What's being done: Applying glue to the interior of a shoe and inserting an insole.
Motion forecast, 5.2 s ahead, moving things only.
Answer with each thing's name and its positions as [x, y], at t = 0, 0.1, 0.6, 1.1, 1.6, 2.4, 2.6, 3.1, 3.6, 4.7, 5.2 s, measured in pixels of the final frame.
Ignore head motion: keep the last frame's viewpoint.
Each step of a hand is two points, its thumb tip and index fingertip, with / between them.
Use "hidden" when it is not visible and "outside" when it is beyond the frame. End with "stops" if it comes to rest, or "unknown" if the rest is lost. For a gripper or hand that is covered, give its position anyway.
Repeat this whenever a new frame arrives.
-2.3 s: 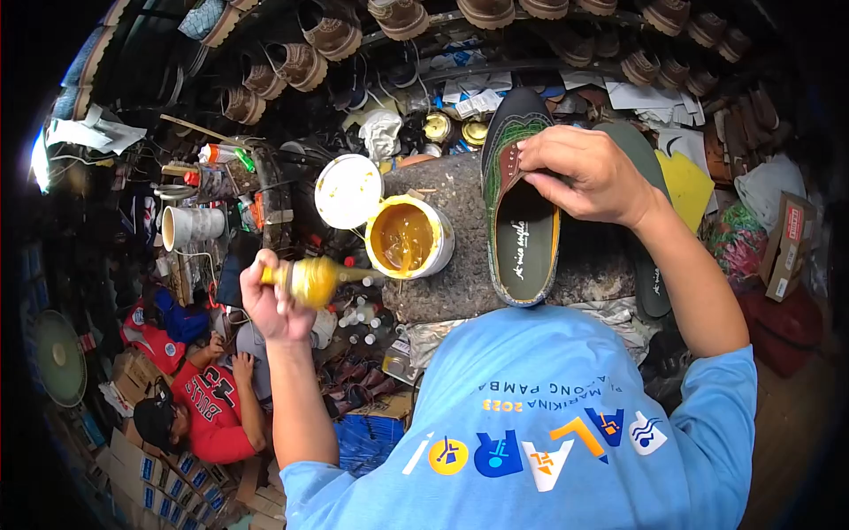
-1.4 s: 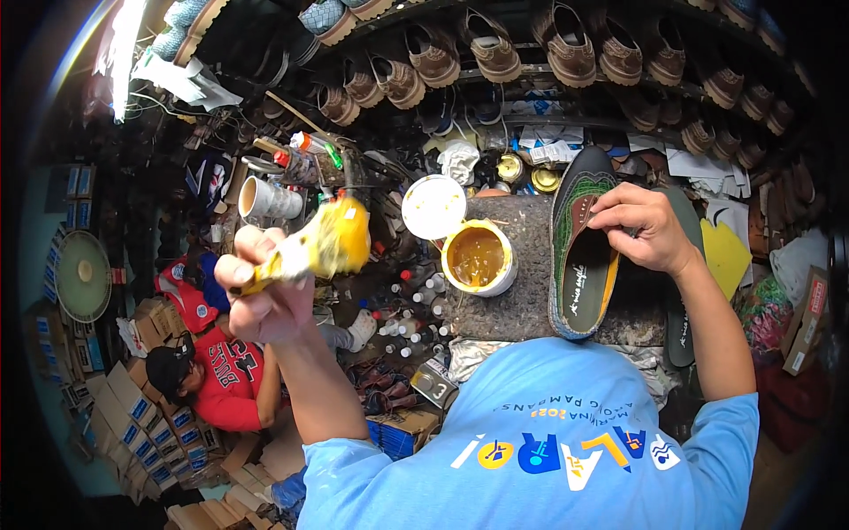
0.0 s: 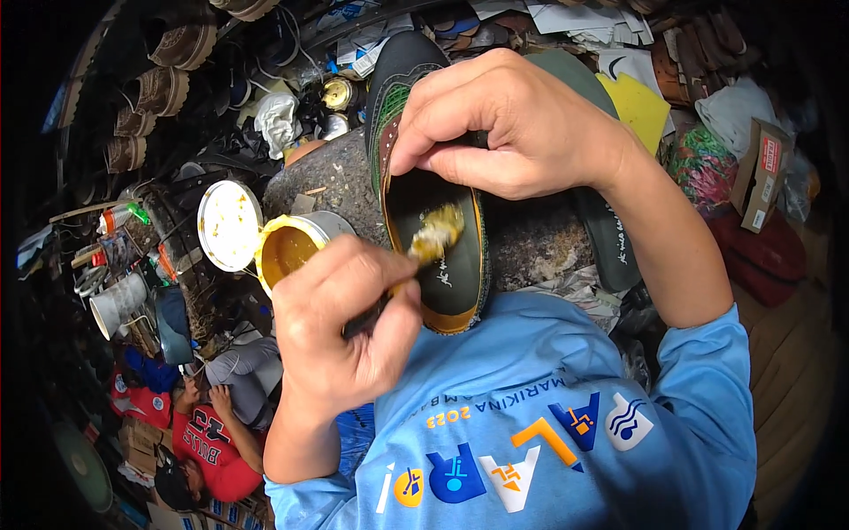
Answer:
yellow-handled glue brush: [414, 258] [418, 292] [427, 295] [416, 239] [417, 243] [410, 229] [401, 263] [406, 268] [421, 298] [431, 249] [420, 228]
left hand: [398, 297]/[404, 274] [402, 326]/[407, 299] [420, 322]/[423, 307] [420, 261]/[409, 276] [392, 285]/[404, 263] [393, 251]/[399, 233] [396, 269]/[411, 251] [403, 281]/[427, 259] [406, 316]/[430, 293] [375, 287]/[412, 271] [371, 286]/[413, 271]
right hand: [435, 158]/[406, 161] [437, 159]/[404, 162] [425, 165]/[402, 164] [443, 170]/[407, 165] [465, 164]/[420, 168] [473, 165]/[432, 169] [476, 167]/[435, 172] [485, 169]/[437, 174] [473, 177]/[432, 177] [454, 179]/[418, 178] [452, 174]/[411, 176]

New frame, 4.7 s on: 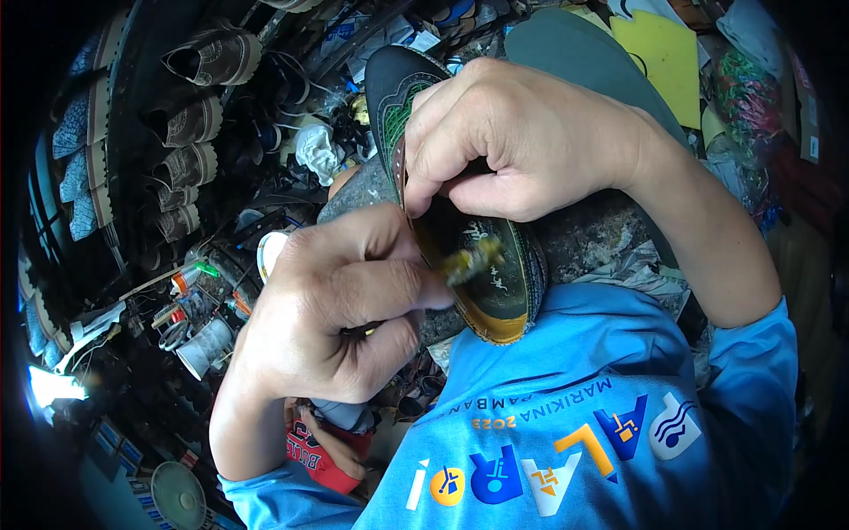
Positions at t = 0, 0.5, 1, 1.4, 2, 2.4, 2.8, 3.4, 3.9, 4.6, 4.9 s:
yellow-handled glue brush: [451, 272] [444, 248] [467, 279] [468, 277] [467, 275] [437, 290] [461, 270] [467, 299] [457, 280] [443, 240] [250, 388]
left hand: [403, 318]/[435, 297] [408, 312]/[444, 292] [465, 348]/[486, 316] [465, 335]/[482, 313] [460, 327]/[477, 308] [438, 311]/[431, 297] [465, 282]/[462, 275] [466, 317]/[465, 308] [457, 296]/[451, 293] [411, 318]/[451, 292] [236, 463]/[230, 435]
right hand: [465, 191]/[427, 201] [462, 187]/[422, 200] [464, 180]/[424, 197] [469, 177]/[426, 194] [470, 178]/[430, 197] [471, 176]/[431, 193] [472, 178]/[431, 195] [467, 182]/[430, 197] [464, 185]/[425, 202] [473, 178]/[431, 195] [464, 212]/[429, 208]

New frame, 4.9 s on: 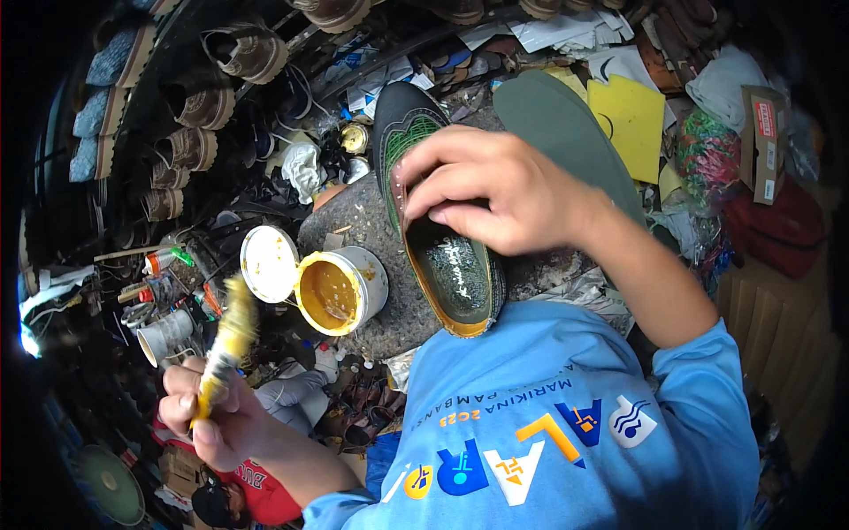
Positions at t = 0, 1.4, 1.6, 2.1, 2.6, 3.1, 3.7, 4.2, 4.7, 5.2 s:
yellow-handled glue brush: [223, 358] [251, 376] [255, 362] [244, 347] [240, 339] [245, 319] [281, 312] [302, 326] [310, 299] [340, 375]
green and brown brogue shoe: hidden hidden hidden hidden hidden [437, 199] [473, 183] [441, 209] [457, 196] [441, 195]
left hand: [195, 434]/[194, 403] [235, 416]/[243, 404] [243, 409]/[252, 389] [227, 402]/[237, 378] [221, 394]/[232, 369] [219, 373]/[232, 350] [249, 357]/[266, 338] [288, 338]/[294, 344] [276, 306]/[290, 315] [289, 352]/[300, 367]

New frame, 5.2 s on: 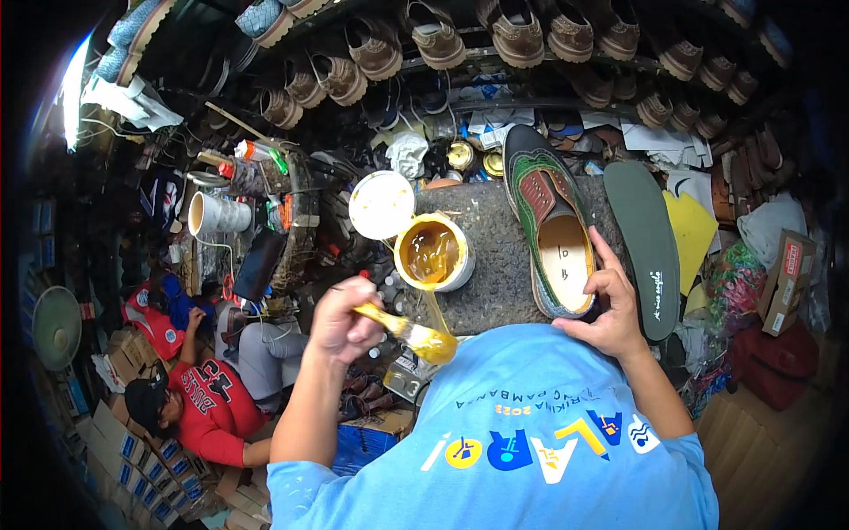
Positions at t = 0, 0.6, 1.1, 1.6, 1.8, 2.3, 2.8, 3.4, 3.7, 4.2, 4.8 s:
yellow-handled glue brush: [401, 327] [195, 263] [477, 306] [564, 278] [569, 261] [578, 267] [569, 275] [566, 265] [564, 260] [582, 260] [551, 249]
left hand: [365, 285]/[367, 304] [122, 291]/[142, 269] [420, 357]/[432, 316] [561, 286]/[559, 284] [572, 267]/[569, 262] [572, 271]/[568, 268] [567, 277]/[561, 280] [567, 292]/[573, 287] [549, 261]/[564, 250] [550, 286]/[576, 281] [536, 298]/[544, 280]
right hand: [556, 323]/[588, 292] [575, 324]/[590, 255] [562, 324]/[589, 265] [562, 334]/[593, 274] [565, 335]/[594, 271] [565, 335]/[594, 271] [564, 339]/[593, 273] [568, 347]/[603, 275] [569, 343]/[602, 276] [556, 344]/[588, 280] [590, 236]/[592, 190]

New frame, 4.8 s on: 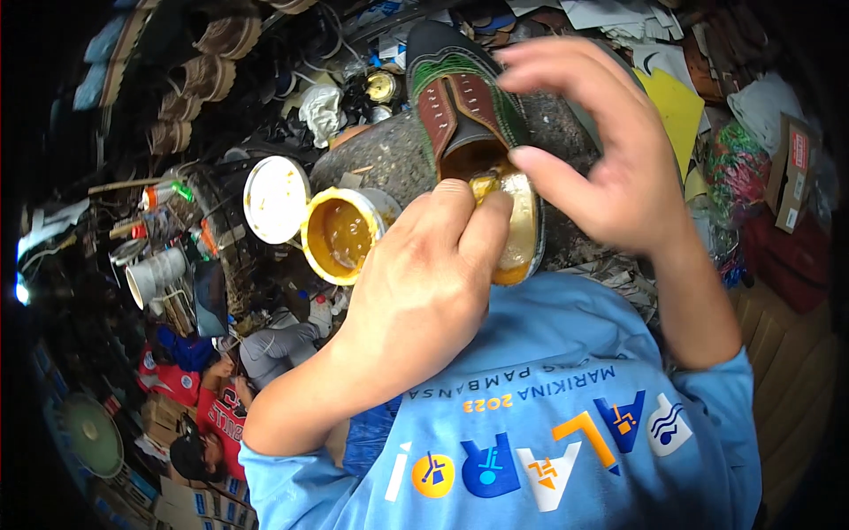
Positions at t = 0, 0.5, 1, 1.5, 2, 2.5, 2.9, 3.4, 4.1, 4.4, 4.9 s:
yellow-handled glue brush: [480, 189] hidden hidden hidden hidden [479, 169] [501, 199] [498, 193] [493, 184] [490, 184] [172, 349]
green and brown brogue shoe: [474, 146] [461, 125] [481, 125] [457, 126] [498, 166] [472, 155] [465, 156] [489, 166] [467, 163] [466, 160] [485, 168]
left hand: [476, 264]/[480, 238] [488, 209]/[482, 202] [474, 219]/[468, 212] [491, 197]/[485, 188] [450, 152]/[443, 153] [475, 223]/[462, 219] [480, 263]/[463, 261] [460, 174]/[454, 164] [491, 257]/[470, 254] [476, 250]/[455, 256] [184, 393]/[194, 367]
right hand: [533, 157]/[513, 89] [472, 103]/[461, 85] [482, 92]/[477, 82] [453, 108]/[445, 100] [439, 101]/[430, 95] [441, 107]/[435, 101] [429, 115]/[427, 108] [437, 122]/[434, 114] [447, 126]/[437, 115] [445, 126]/[438, 115] [463, 133]/[453, 126]

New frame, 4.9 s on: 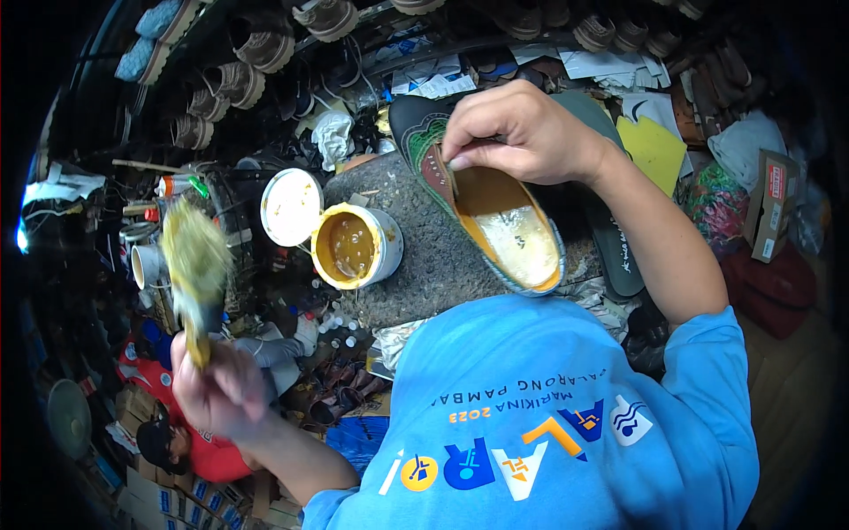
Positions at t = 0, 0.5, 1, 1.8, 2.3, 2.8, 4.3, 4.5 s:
yellow-handled glue brush: [196, 298] [323, 226] stops
green and brown brogue shoe: [478, 199] [497, 201] [497, 201] [512, 212] [536, 234] [508, 194] [439, 157] [436, 160]
dark green insole: [605, 199] [605, 199] [618, 189] [375, 143] [413, 137] [435, 148] [452, 184] [447, 175]
left hand: [180, 362]/[196, 337] [258, 290]/[249, 273] [507, 203]/[558, 151] [441, 240]/[441, 210] [473, 256]/[477, 233] [497, 270]/[488, 253] [409, 213]/[436, 162] [422, 218]/[443, 173]
right hand: [461, 163]/[454, 157] [614, 264]/[649, 211] [625, 277]/[653, 238] [533, 296]/[563, 251] [531, 308]/[568, 262] [545, 294]/[549, 292] [452, 269]/[446, 254] [452, 272]/[447, 262]

